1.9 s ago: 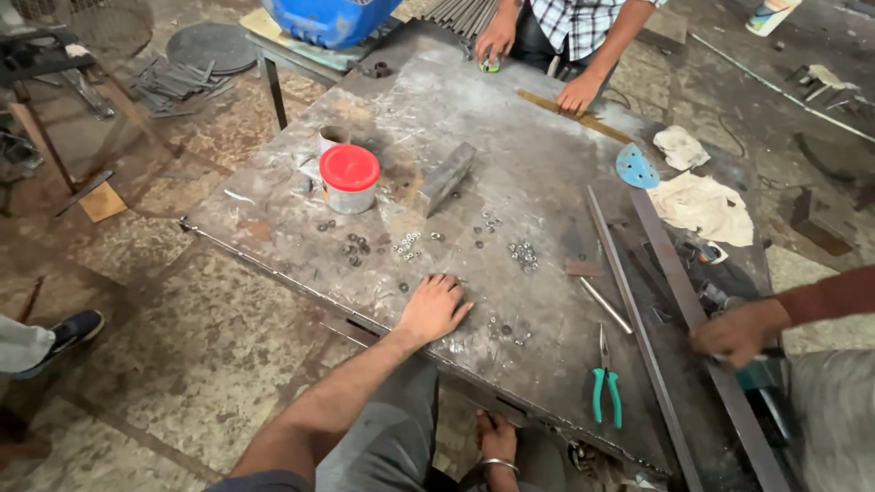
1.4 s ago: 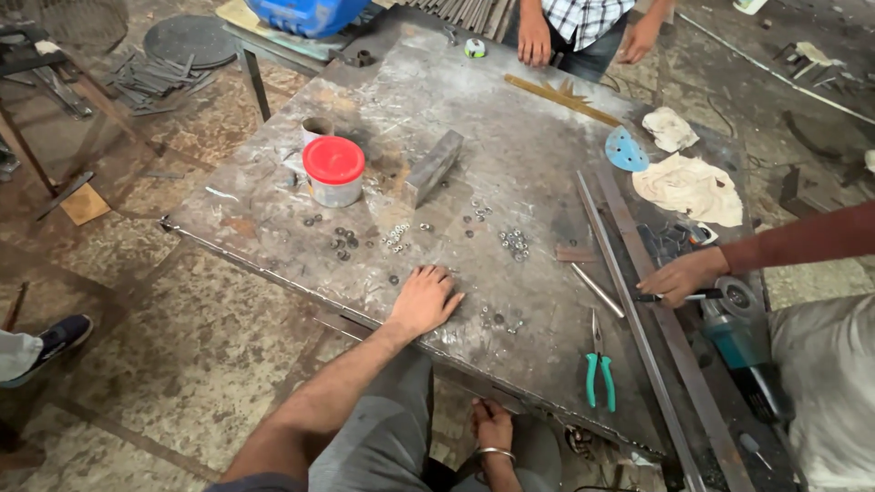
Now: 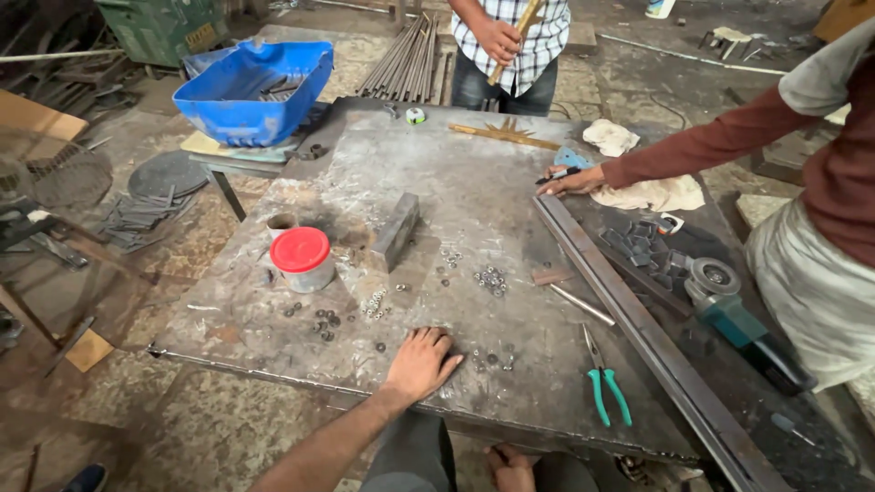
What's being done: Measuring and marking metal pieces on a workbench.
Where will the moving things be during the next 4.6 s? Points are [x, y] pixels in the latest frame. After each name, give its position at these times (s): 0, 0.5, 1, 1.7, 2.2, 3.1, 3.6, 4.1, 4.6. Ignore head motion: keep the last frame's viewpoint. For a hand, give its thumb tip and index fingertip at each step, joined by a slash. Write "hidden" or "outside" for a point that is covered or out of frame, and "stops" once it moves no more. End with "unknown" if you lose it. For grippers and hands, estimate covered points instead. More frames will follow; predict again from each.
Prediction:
left hand: [460, 359]/[447, 343] [463, 360]/[454, 337] [462, 360]/[450, 341] [459, 360]/[450, 340] [461, 359]/[449, 343] [460, 357]/[449, 340] [459, 355]/[448, 339] [459, 354]/[447, 336] [452, 345]/[438, 328]

